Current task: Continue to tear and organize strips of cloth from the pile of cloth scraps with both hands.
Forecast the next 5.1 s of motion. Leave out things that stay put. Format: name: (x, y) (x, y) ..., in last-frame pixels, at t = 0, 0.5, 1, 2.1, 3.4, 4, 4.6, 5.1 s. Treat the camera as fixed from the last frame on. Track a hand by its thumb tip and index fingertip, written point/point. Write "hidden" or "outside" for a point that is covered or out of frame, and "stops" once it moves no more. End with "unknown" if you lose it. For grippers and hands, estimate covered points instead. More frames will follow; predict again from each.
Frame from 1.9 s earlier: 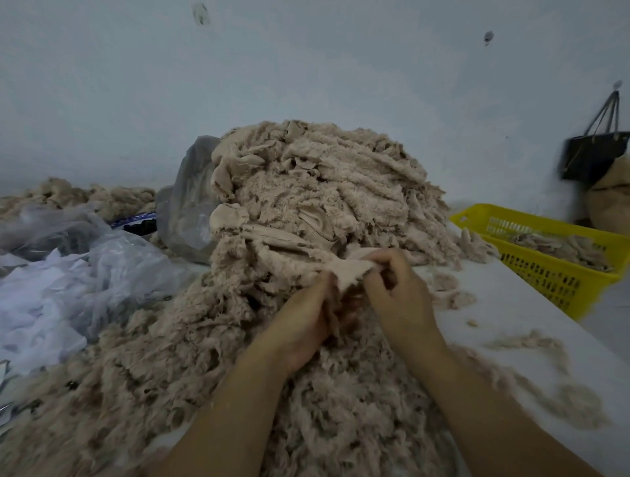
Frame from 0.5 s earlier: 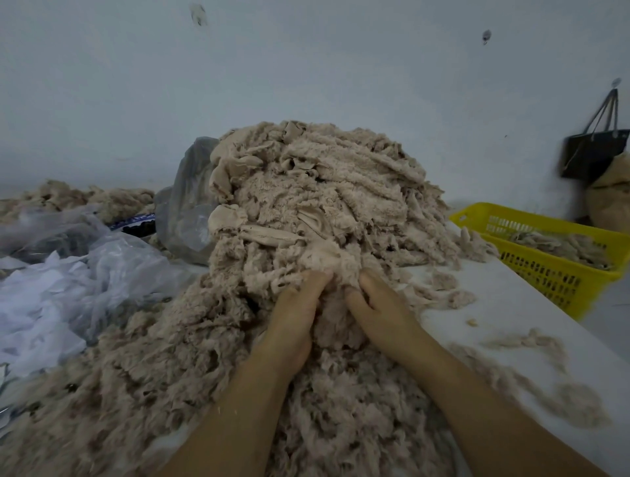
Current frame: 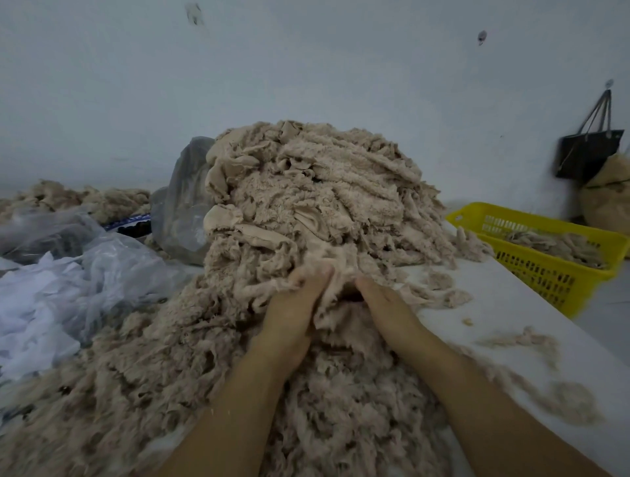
fuzzy beige cloth piece: (335, 290) (349, 290) (324, 287) (352, 281) (301, 272) (299, 278) (307, 279) (321, 274)
left hand: (331, 268)/(338, 270) (321, 265)/(324, 266) (303, 255)/(330, 259) (340, 267)/(339, 265) (343, 292)/(344, 309) (232, 276)/(234, 276) (294, 285)/(310, 265) (302, 261)/(295, 242)
right hand: (349, 271)/(330, 298) (393, 262)/(380, 274) (350, 282)/(351, 260) (361, 260)/(354, 266) (332, 277)/(319, 294) (367, 259)/(368, 280) (320, 292)/(335, 304) (375, 266)/(392, 277)

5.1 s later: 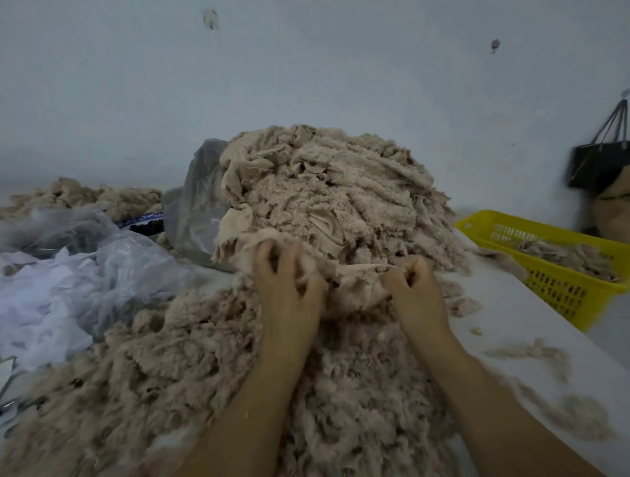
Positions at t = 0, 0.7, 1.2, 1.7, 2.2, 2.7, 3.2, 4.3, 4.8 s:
fuzzy beige cloth piece: (330, 278) (312, 302) (363, 282) (345, 283) (337, 273) (353, 283) (372, 295) (379, 296) (292, 278)
left hand: (312, 265)/(305, 245) (295, 263)/(302, 263) (336, 302)/(340, 298) (306, 277)/(312, 260) (291, 281)/(303, 270) (282, 286)/(287, 270) (361, 292)/(359, 290) (370, 300)/(372, 292) (261, 269)/(263, 260)
right hand: (384, 272)/(402, 284) (334, 320)/(340, 337) (408, 257)/(412, 263) (413, 247)/(406, 253) (386, 255)/(371, 245) (413, 251)/(402, 253) (382, 262)/(368, 269) (408, 240)/(389, 275) (415, 248)/(413, 296)

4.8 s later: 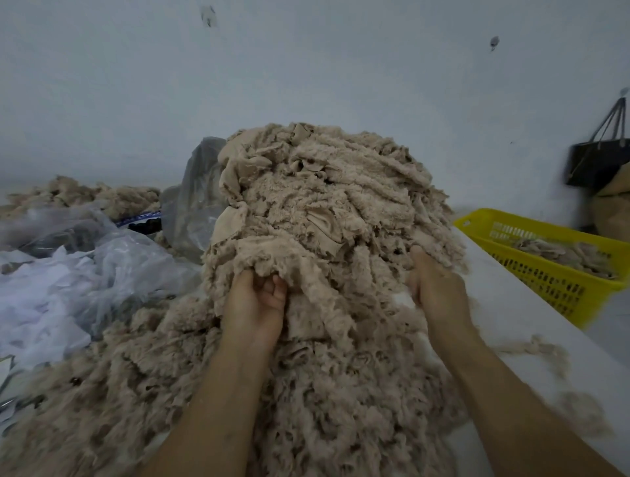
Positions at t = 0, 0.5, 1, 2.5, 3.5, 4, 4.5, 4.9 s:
fuzzy beige cloth piece: (290, 275) (328, 277) (333, 285) (348, 287) (376, 278) (351, 266) (356, 281) (362, 273)
left hand: (259, 266)/(261, 258) (328, 267)/(336, 252) (313, 251)/(339, 252) (264, 253)/(266, 263) (358, 300)/(363, 307) (333, 277)/(342, 282) (335, 268)/(344, 260) (310, 260)/(314, 247)
right hand: (413, 245)/(411, 293) (340, 274)/(349, 290) (337, 283)/(352, 297) (429, 250)/(433, 266) (419, 247)/(399, 238) (368, 254)/(363, 245) (355, 267)/(362, 285) (408, 255)/(404, 266)

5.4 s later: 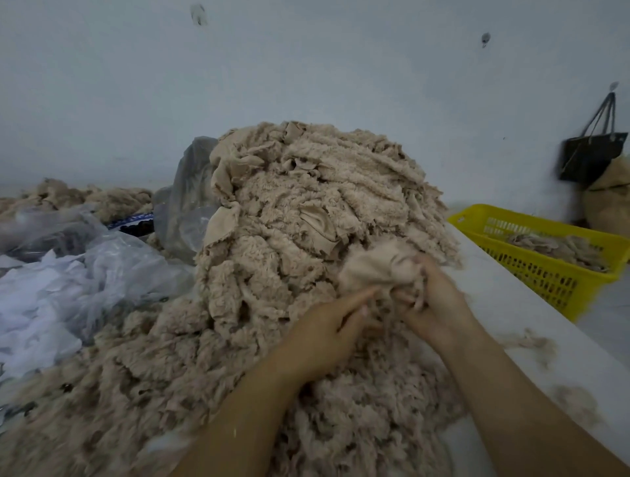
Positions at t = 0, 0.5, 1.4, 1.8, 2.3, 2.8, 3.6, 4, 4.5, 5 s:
fuzzy beige cloth piece: (379, 272) (291, 285) (350, 271) (348, 269) (303, 284) (315, 299) (303, 292) (313, 299) (311, 271) (283, 279)
left hand: (364, 306)/(386, 282) (320, 296)/(307, 304) (330, 264)/(362, 299) (285, 252)/(303, 252) (336, 293)/(324, 318) (294, 264)/(313, 273) (248, 260)/(257, 255) (219, 259)/(237, 264) (301, 263)/(311, 266) (251, 249)/(273, 243)
right hand: (408, 252)/(412, 261) (402, 253)/(376, 270) (390, 255)/(362, 255) (398, 265)/(384, 260) (326, 279)/(319, 296) (332, 282)/(349, 303) (334, 296)/(358, 302) (414, 250)/(412, 261) (322, 283)/(320, 283) (329, 285)/(322, 281)

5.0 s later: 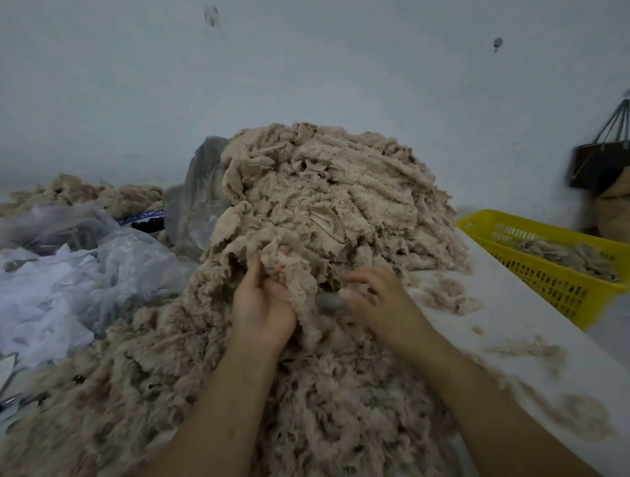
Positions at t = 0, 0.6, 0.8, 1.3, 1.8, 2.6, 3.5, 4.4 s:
fuzzy beige cloth piece: (293, 280) (304, 279) (329, 268) (314, 276) (267, 260) (357, 275) (339, 288) (351, 280)
small beige cloth scrap: hidden hidden hidden (365, 284) (547, 271) hidden hidden hidden
left hand: (262, 250)/(285, 244) (268, 250)/(288, 242) (276, 252)/(290, 245) (359, 299)/(359, 309) (284, 265)/(282, 272) (373, 292)/(337, 322) (239, 282)/(246, 270) (354, 273)/(344, 288)
right hand: (341, 288)/(333, 284) (310, 328)/(320, 329) (382, 259)/(375, 259) (346, 281)/(336, 278) (463, 247)/(423, 255) (425, 263)/(427, 252) (425, 264)/(437, 266) (395, 256)/(375, 253)

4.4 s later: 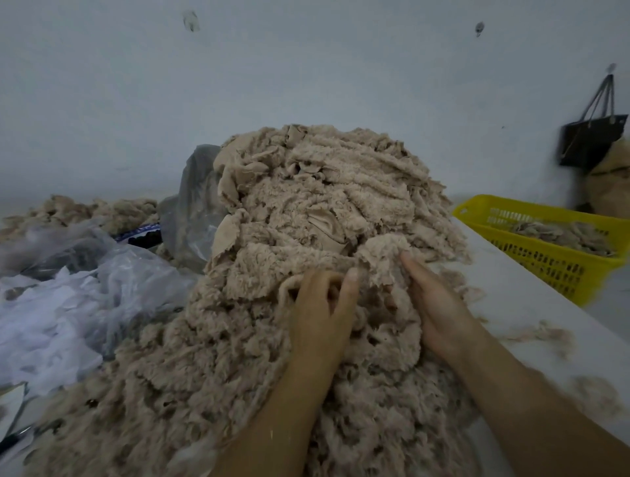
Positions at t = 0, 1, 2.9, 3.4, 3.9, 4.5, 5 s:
fuzzy beige cloth piece: (354, 280) (329, 280) (318, 289) (341, 280) (315, 283) (326, 288) (333, 281)
left hand: (357, 273)/(349, 288) (308, 261)/(329, 258) unknown
right hand: (396, 252)/(375, 251) (335, 313)/(326, 285) (343, 292)/(350, 300) (352, 283)/(354, 270) (445, 243)/(425, 267) (371, 299)/(363, 294) (396, 273)/(388, 279)

